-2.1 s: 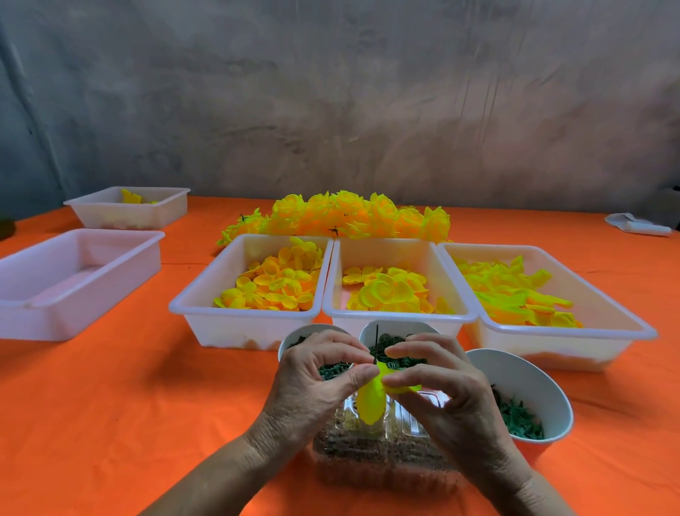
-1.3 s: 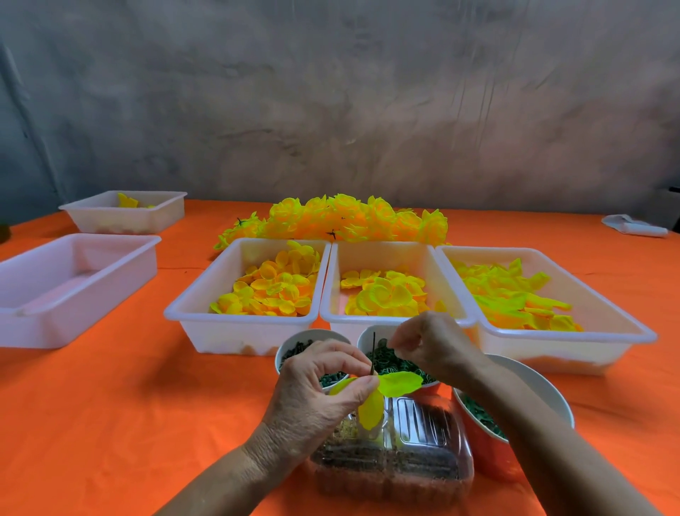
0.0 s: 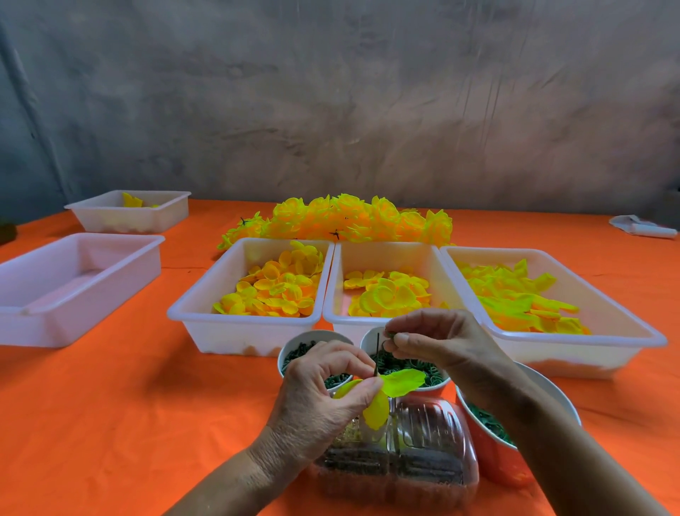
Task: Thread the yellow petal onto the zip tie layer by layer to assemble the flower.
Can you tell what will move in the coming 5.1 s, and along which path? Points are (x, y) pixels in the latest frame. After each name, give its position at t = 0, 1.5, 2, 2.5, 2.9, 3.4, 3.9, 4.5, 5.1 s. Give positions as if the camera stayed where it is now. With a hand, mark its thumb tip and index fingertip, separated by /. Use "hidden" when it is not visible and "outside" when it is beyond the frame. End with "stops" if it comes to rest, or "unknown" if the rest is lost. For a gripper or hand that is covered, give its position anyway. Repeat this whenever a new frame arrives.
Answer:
green plastic spacer ring: (388, 336) (374, 338) (382, 326) (374, 336) (376, 338) (377, 344) (376, 355) (375, 373) (378, 381)
left hand: (381, 379)/(376, 380) (381, 378)/(374, 378) (381, 376)/(373, 378) (381, 377)/(376, 377) (381, 376)/(373, 379) (380, 377)/(374, 377) (381, 376)/(377, 375) (370, 372)/(371, 359) (376, 370)/(375, 366)
right hand: (397, 344)/(386, 331) (375, 355)/(368, 332) (392, 346)/(380, 322) (381, 353)/(373, 327) (380, 358)/(375, 331) (378, 361)/(375, 336) (374, 371)/(371, 346) (375, 388)/(371, 368) (379, 378)/(371, 368)

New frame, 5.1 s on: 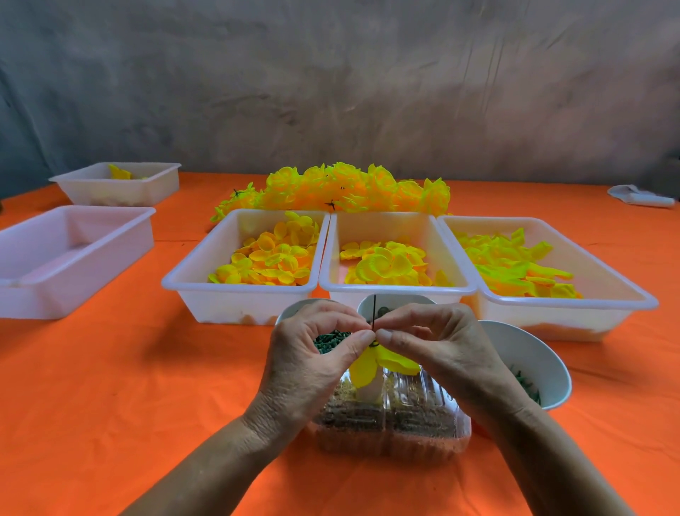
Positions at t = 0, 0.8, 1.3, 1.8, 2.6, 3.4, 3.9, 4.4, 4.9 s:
rounded yellow four-lobed petal: hidden hidden hidden hidden (416, 238) (412, 254) (407, 259) (387, 271) (372, 276)
left hand: (372, 332)/(372, 328) (369, 335)/(369, 332) (377, 341)/(373, 343) (381, 340)/(379, 323) (380, 342)/(378, 340) (378, 343)/(380, 342) (362, 329)/(373, 316) (386, 262)/(372, 271) (351, 279)/(351, 263)
right hand: (375, 338)/(367, 329) (376, 344)/(372, 336) (374, 349)/(372, 345) (387, 272)/(384, 268) (409, 245)/(416, 232) (415, 240)/(417, 221) (412, 254)/(408, 216) (391, 271)/(383, 224) (393, 286)/(374, 242)

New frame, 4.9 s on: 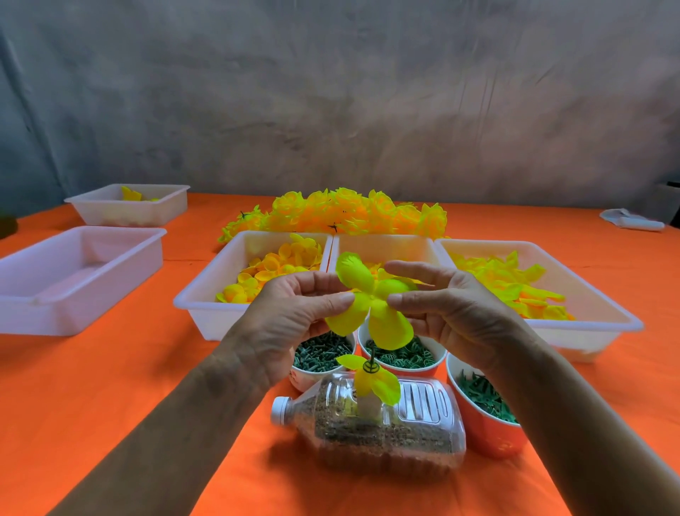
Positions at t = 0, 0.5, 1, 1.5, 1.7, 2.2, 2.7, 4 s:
rounded yellow four-lobed petal: (373, 299) (371, 301) (373, 315) (373, 317) (373, 319) (373, 323) (373, 337) (372, 360)
left hand: (354, 302)/(353, 286) (366, 299)/(364, 293) (369, 312)/(364, 311) (369, 314)/(369, 310) (373, 312)/(372, 312) (372, 317)/(372, 313) (370, 328)/(369, 325) (369, 352)/(373, 334)
right hand: (391, 309)/(374, 267) (387, 306)/(373, 270) (379, 323)/(365, 292) (380, 322)/(362, 297) (379, 327)/(360, 300) (380, 330)/(362, 302) (375, 337)/(364, 316) (374, 361)/(371, 346)

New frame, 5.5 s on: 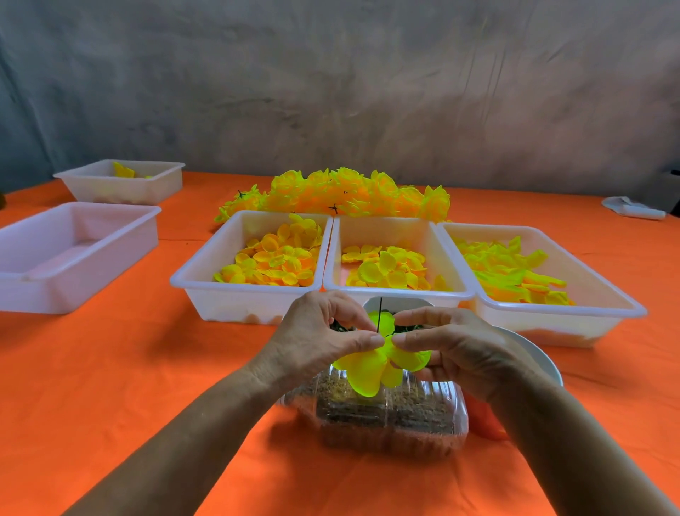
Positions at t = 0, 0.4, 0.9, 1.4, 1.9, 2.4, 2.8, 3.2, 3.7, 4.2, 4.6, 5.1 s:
rounded yellow four-lobed petal: hidden hidden hidden hidden (420, 251) (409, 254) (412, 243) (394, 263) (384, 275) (380, 287) (379, 294) (378, 299)
left hand: (385, 341)/(381, 335) (384, 347)/(378, 340) (382, 346)/(377, 341) (384, 344)/(376, 340) (380, 346)/(374, 345) (380, 346)/(378, 338) (369, 334)/(378, 320) (374, 229)/(365, 253) (379, 268)/(372, 271) (378, 290)/(380, 288) (376, 290)/(376, 290) (378, 300)/(377, 296)
right hand: (389, 345)/(387, 323) (392, 348)/(393, 325) (376, 273)/(373, 260) (361, 263)/(384, 276) (421, 252)/(429, 240) (429, 262)/(429, 246) (436, 251)/(432, 238) (407, 271)/(406, 244) (395, 280)/(380, 245) (380, 292)/(376, 265) (377, 298)/(374, 275) (379, 303)/(369, 279)

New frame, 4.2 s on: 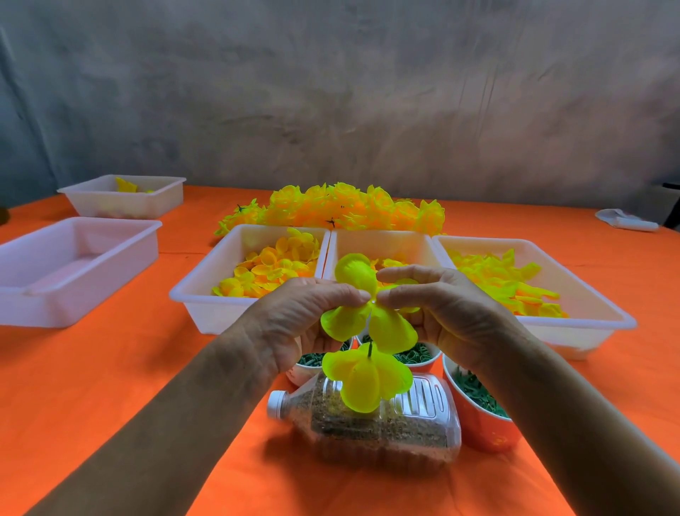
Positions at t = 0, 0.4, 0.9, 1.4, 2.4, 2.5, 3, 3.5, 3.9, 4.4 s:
rounded yellow four-lobed petal: (372, 301) (372, 308) (371, 313) (372, 315) (373, 310) (373, 312) (373, 312) (372, 317) (373, 314) (372, 327)
left hand: (370, 304)/(372, 302) (369, 304)/(368, 304) (371, 314)/(370, 309) (374, 324)/(376, 313) (374, 317)/(372, 308) (376, 321)/(374, 311) (381, 336)/(373, 315) (367, 322)/(366, 329) (369, 315)/(369, 313) (368, 325)/(372, 319)
right hand: (372, 305)/(368, 280) (370, 312)/(367, 289) (371, 317)/(362, 293) (373, 323)/(359, 294) (371, 314)/(362, 293) (372, 316)/(363, 296) (380, 313)/(361, 293) (371, 319)/(359, 299) (372, 314)/(362, 298) (370, 326)/(359, 306)

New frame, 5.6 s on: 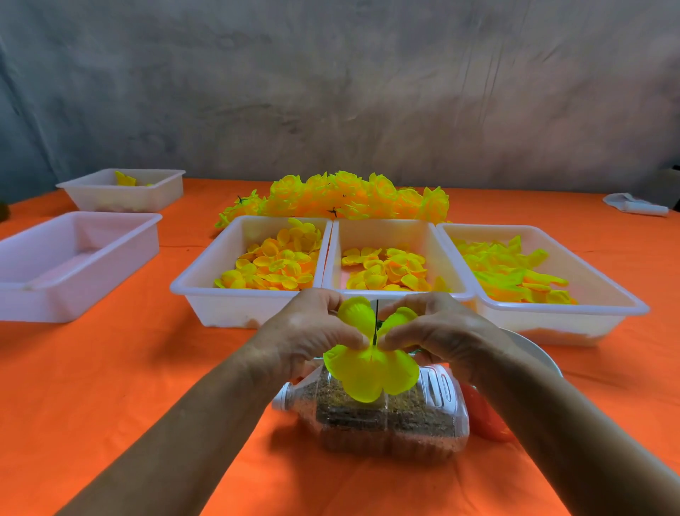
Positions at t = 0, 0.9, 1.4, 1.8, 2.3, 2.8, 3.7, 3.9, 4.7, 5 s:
rounded yellow four-lobed petal: (374, 348) (375, 354) (378, 360) (376, 363) (380, 362) (380, 361) (380, 362) (380, 362) (374, 359) (374, 359)
square-tipped yellow petal: hidden hidden hidden hidden hidden hidden (503, 244) (479, 246) (419, 271) (395, 274)
left hand: (363, 346)/(366, 323) (370, 346)/(354, 312) (387, 344)/(381, 339) (387, 347)/(379, 347) (385, 348)/(375, 349) (391, 344)/(374, 346) (393, 347)/(376, 344) (391, 344)/(377, 347) (363, 328)/(372, 304) (358, 268)/(370, 275)
right hand: (375, 346)/(371, 320) (378, 348)/(383, 325) (382, 348)/(386, 320) (382, 353)/(388, 327) (508, 282)/(495, 272) (519, 294)/(506, 284) (512, 240)/(523, 233) (478, 249)/(487, 238) (418, 279)/(423, 261) (405, 300)/(404, 279)

